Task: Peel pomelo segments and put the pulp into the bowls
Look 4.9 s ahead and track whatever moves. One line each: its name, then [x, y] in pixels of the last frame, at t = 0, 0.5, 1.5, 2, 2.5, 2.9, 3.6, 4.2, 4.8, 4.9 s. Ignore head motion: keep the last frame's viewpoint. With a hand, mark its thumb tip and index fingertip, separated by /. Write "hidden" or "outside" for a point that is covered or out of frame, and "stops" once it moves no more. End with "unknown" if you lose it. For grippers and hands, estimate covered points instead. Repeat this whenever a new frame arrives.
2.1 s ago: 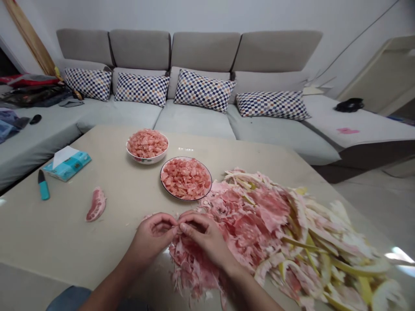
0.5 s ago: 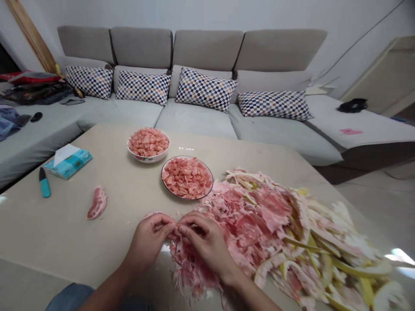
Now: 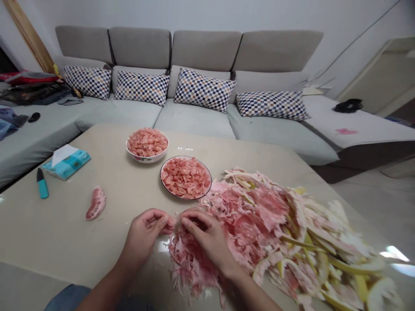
small pink pomelo piece: [169, 225] [166, 222] [176, 231] [178, 230] [177, 231] [177, 232] [176, 229] [161, 224] hidden hidden
left hand: [170, 216]/[168, 221] [169, 214]/[170, 218] [179, 225]/[175, 237] [180, 226]/[177, 235] [178, 231]/[178, 233] [180, 236]/[178, 235] [179, 227]/[176, 231] [167, 219]/[168, 219] [188, 265]/[187, 264] [191, 276]/[188, 279]
right hand: [185, 218]/[181, 218] [188, 183]/[180, 177] [179, 228]/[177, 230] [182, 226]/[176, 229] [178, 226]/[175, 229] [180, 228]/[177, 234] [178, 234]/[177, 224] [194, 212]/[195, 216] [195, 188]/[192, 187] [192, 172]/[188, 170]

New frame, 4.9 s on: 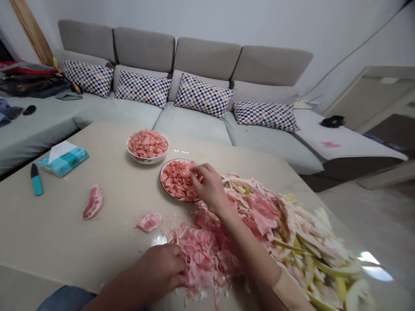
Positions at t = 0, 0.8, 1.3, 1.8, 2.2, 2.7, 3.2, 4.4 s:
pink pomelo half segment: [150, 222] [150, 222] [150, 222] [153, 222] [154, 221] [160, 216] [168, 225] [166, 224]
left hand: [189, 278]/[186, 281] [176, 259]/[174, 266] [173, 255]/[173, 261] [158, 221]/[164, 223] [149, 226]/[155, 214] [166, 215]/[164, 207] [171, 217]/[174, 213] [173, 226]/[172, 220]
right hand: [193, 175]/[189, 173] [183, 215]/[183, 219] [181, 215]/[181, 217] [199, 181]/[193, 180] [200, 217]/[191, 215] [173, 226]/[168, 222] [181, 223]/[176, 223] [187, 222]/[187, 228]

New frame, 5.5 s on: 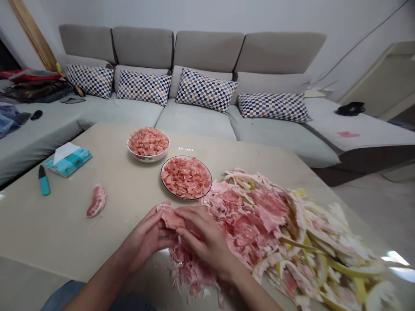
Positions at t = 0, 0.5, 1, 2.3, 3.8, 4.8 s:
pink pomelo half segment: [171, 218] [177, 222] [170, 216] [171, 225] stops
left hand: [164, 210]/[174, 209] [174, 225]/[173, 214] [175, 222]/[171, 204] [184, 237]/[178, 215] [175, 218]/[178, 213] [172, 216]/[177, 210]
right hand: [178, 229]/[174, 213] [185, 217]/[185, 205] [174, 225]/[172, 223] [180, 237]/[175, 235] [190, 220]/[191, 225] [194, 213]/[192, 216]

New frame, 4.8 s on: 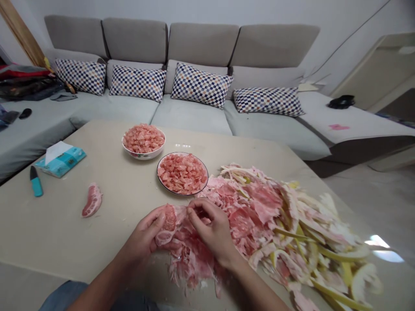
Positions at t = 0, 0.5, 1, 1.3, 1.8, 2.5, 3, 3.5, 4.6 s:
pink pomelo half segment: [167, 223] [168, 221] [167, 221] [169, 227] [169, 233] [168, 235] [171, 236] [174, 235] [166, 226]
left hand: [169, 213]/[174, 207] [172, 215]/[174, 209] [172, 218]/[174, 212] [174, 221]/[178, 223] [171, 221]/[175, 233] [170, 223]/[178, 231] [174, 227]/[181, 236] [173, 226]/[178, 236] [176, 229]/[174, 225]
right hand: [191, 209]/[189, 211] [176, 222]/[176, 212] [180, 219]/[177, 222] [185, 214]/[182, 220] [195, 208]/[191, 211] [183, 223]/[180, 216] [187, 224]/[185, 226] [186, 228]/[186, 234] [179, 225]/[174, 221]

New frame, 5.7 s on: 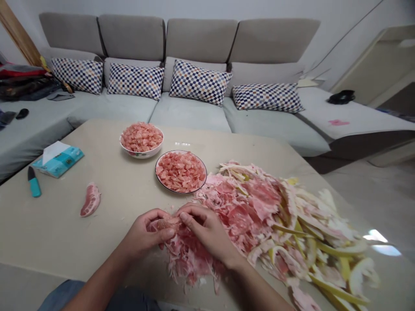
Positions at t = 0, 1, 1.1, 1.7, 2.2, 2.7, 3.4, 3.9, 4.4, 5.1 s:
pink pomelo half segment: [165, 225] [163, 216] [164, 214] [161, 214] [160, 213] [161, 215] [163, 220] [161, 212] stops
left hand: [176, 231]/[173, 224] [173, 220]/[172, 214] [174, 220]/[173, 213] [172, 220]/[169, 211] [169, 217]/[166, 208] [162, 208]/[169, 209] [162, 211]/[171, 216] [166, 208]/[163, 205] [168, 212]/[166, 202] [168, 214]/[167, 206]
right hand: [180, 212]/[177, 221] [193, 174]/[190, 174] [189, 173]/[187, 172] [169, 214]/[167, 209] [177, 196]/[176, 203] [183, 189]/[172, 185] [177, 205]/[175, 211] [188, 185]/[184, 189] [185, 187]/[181, 188] [175, 206]/[170, 211]

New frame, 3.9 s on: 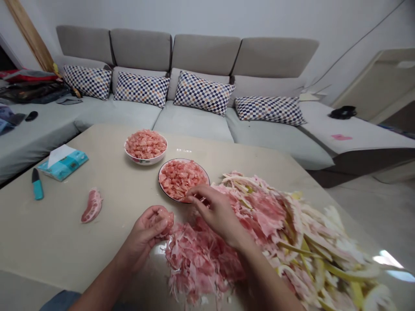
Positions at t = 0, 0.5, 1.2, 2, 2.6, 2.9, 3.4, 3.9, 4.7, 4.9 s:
pink pomelo half segment: [163, 223] [162, 220] [162, 223] [157, 217] [166, 225] [160, 230] [162, 225] [163, 219] [161, 218] [151, 212]
left hand: [169, 219]/[166, 215] [171, 223]/[169, 213] [171, 225]/[170, 216] [160, 216]/[164, 208] [174, 232]/[168, 221] [174, 234]/[169, 227] [166, 227]/[163, 227] [167, 218]/[167, 213] [165, 217]/[165, 210] [159, 213]/[158, 207]
right hand: [192, 197]/[188, 200] [189, 197]/[184, 198] [178, 217]/[173, 223] [185, 221]/[188, 232] [179, 219]/[181, 219] [173, 229]/[168, 228] [182, 207]/[180, 213] [196, 190]/[190, 187] [189, 199]/[182, 196] [176, 213]/[172, 206]

